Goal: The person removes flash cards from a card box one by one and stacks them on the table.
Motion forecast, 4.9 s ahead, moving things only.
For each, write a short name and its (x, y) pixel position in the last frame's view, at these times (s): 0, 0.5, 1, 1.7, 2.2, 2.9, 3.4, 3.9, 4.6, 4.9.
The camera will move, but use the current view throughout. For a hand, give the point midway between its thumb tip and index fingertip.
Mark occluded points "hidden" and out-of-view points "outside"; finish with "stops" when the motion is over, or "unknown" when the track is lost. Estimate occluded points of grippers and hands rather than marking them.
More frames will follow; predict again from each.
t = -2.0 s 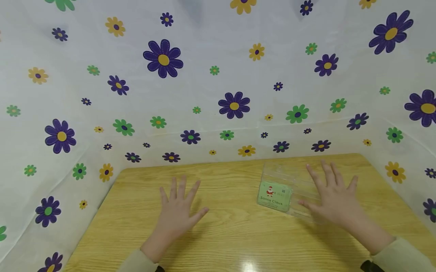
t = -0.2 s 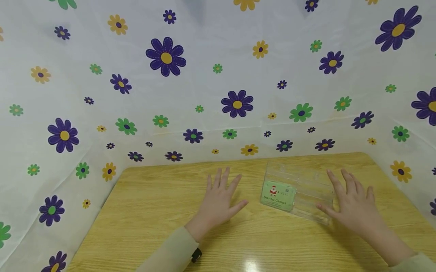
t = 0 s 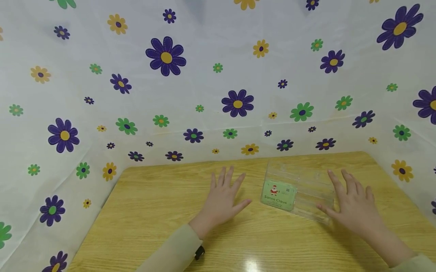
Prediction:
clear plastic card box: (298, 190) (298, 190) (298, 190) (298, 190) (296, 190) (289, 190) (283, 190) (276, 192) (269, 193) (263, 193)
green Santa Claus flash card: (279, 195) (279, 195) (279, 195) (280, 195) (279, 195) (272, 195) (266, 196) (261, 196) (253, 200) (248, 202)
left hand: (239, 183) (249, 181) (257, 179) (266, 175) (266, 174) (259, 175) (255, 173) (249, 173) (239, 178) (235, 180)
right hand: (307, 183) (304, 181) (302, 181) (301, 181) (299, 181) (292, 181) (286, 181) (280, 181) (272, 181) (267, 182)

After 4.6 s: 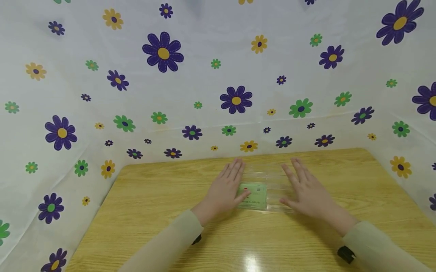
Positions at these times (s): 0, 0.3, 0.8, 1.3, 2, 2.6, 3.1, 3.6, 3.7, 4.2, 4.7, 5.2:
clear plastic card box: (267, 190) (262, 190) (256, 191) (250, 191) (243, 191) stops
green Santa Claus flash card: (251, 196) (247, 198) (241, 199) (235, 201) (228, 201) stops
right hand: (270, 178) (265, 178) (259, 180) (253, 180) (246, 180) (243, 181) stops

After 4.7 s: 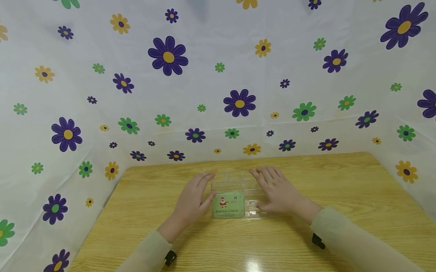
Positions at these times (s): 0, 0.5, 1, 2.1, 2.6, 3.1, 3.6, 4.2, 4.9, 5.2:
green Santa Claus flash card: (229, 206) (229, 206) (229, 206) (228, 205) (227, 205) (227, 205) (225, 203) (224, 199) (219, 198) (214, 198)
left hand: (209, 180) (204, 183) (206, 187) (209, 192) (208, 192) (208, 191) (207, 189) (206, 187) (201, 184) (198, 183)

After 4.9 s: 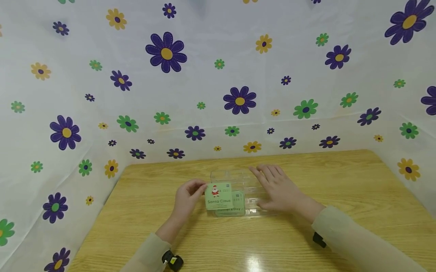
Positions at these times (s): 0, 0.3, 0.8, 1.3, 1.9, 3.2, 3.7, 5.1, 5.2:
green Santa Claus flash card: (219, 196) (214, 197) (207, 197) (201, 197) (197, 199) (197, 204) (199, 205) stops
left hand: (201, 182) (198, 181) (191, 181) (185, 182) (181, 185) (182, 189) (181, 189) (186, 186) (186, 185)

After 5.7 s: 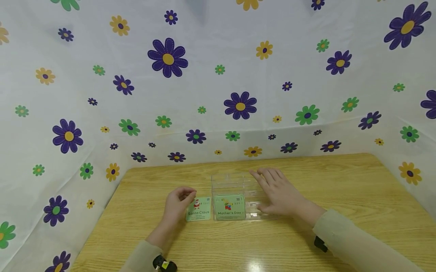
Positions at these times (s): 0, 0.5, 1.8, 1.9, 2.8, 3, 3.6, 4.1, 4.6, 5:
left hand: (191, 189) (194, 191) (203, 192) (204, 193) (207, 194) stops

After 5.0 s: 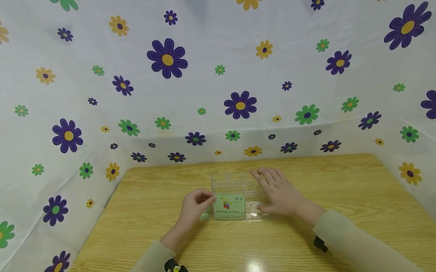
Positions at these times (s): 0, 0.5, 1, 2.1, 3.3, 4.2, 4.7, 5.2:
green Mother's Day flash card: (228, 206) (227, 205) (226, 204) (224, 199) (215, 199) (208, 200) (205, 200) (201, 201)
left hand: (209, 194) (208, 192) (207, 191) (205, 187) (196, 186) (189, 185) (187, 185) (184, 188)

